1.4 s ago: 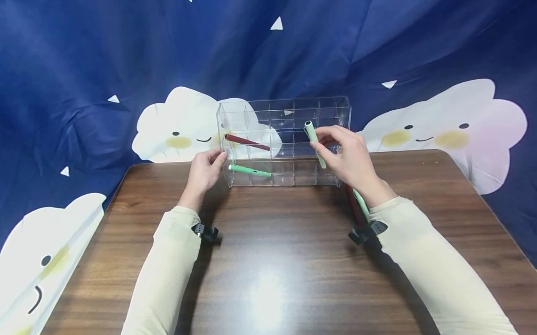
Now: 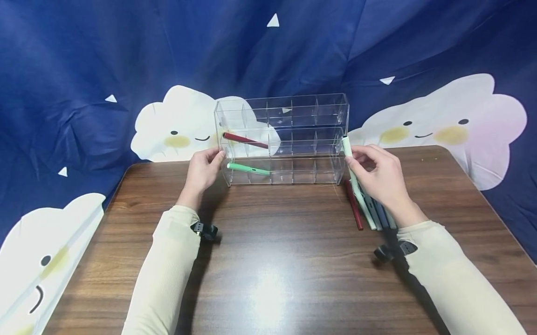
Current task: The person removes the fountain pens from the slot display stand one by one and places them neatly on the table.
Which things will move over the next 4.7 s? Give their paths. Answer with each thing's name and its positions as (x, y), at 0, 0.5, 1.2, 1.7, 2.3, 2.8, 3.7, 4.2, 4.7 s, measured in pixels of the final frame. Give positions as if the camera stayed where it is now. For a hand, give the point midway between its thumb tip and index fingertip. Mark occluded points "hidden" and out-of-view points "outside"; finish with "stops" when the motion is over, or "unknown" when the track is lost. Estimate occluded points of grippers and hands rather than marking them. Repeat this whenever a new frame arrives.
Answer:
pale green fountain pen: (351, 165) (364, 173) (382, 186) (393, 195) (394, 201) stops
right hand: (354, 154) (367, 161) (388, 172) (398, 179) (397, 185) (397, 186) (381, 171) (362, 165) (338, 161)

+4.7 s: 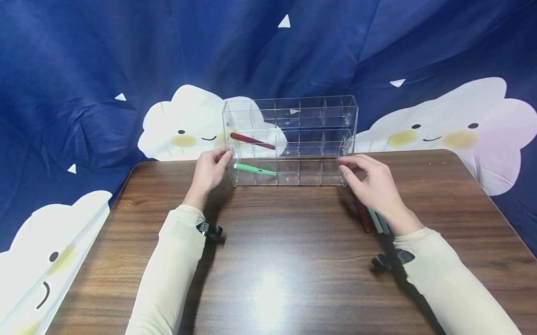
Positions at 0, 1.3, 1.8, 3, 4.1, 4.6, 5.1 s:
bright green fountain pen: (255, 169) (255, 169) (255, 169) (253, 169) (261, 159) (267, 154) (280, 153)
right hand: (346, 163) (289, 162) (273, 166) (252, 167) (265, 158) (272, 153) (286, 153)

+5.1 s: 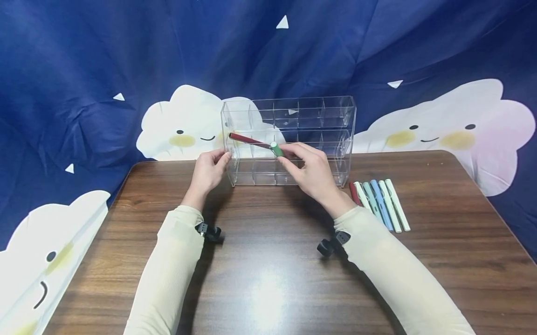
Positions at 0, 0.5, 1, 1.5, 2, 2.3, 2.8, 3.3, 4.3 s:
bright green fountain pen: (279, 154) (295, 157) (314, 159) (332, 164) (350, 169) (361, 173) (381, 178) (399, 189) (411, 204)
right hand: (284, 153) (300, 156) (319, 155) (337, 156) (354, 159) (363, 162) (385, 164) (402, 173) (413, 188)

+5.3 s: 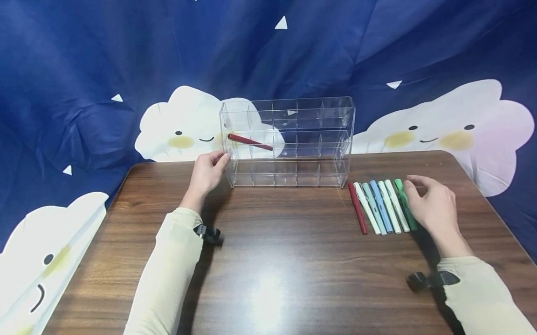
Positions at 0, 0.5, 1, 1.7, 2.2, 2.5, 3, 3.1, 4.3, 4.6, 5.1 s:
right hand: (414, 178) (393, 167) (364, 153) (331, 144) (318, 140) (309, 139) (293, 139) (290, 139) (250, 138) (247, 141) (254, 137)

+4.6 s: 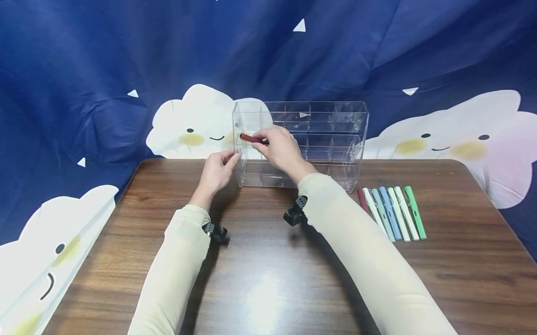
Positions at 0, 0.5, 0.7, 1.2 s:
dark red fountain pen: (259, 141) (267, 139) (269, 134) (278, 124)
right hand: (258, 141) (266, 138) (271, 134) (283, 124)

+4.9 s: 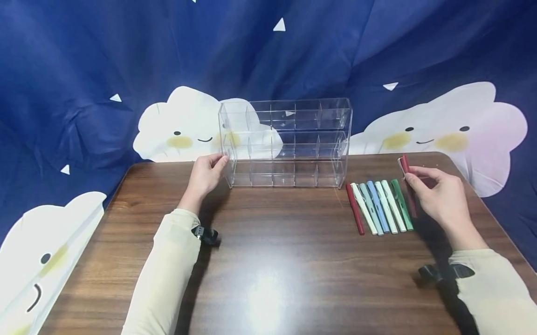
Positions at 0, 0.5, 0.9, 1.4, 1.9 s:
dark red fountain pen: (409, 187) (414, 198) (416, 204) (412, 202) (411, 201)
left hand: (234, 155) (234, 156) (234, 156) (234, 157) (212, 155)
right hand: (416, 170) (419, 184) (420, 188) (419, 187) (424, 173)

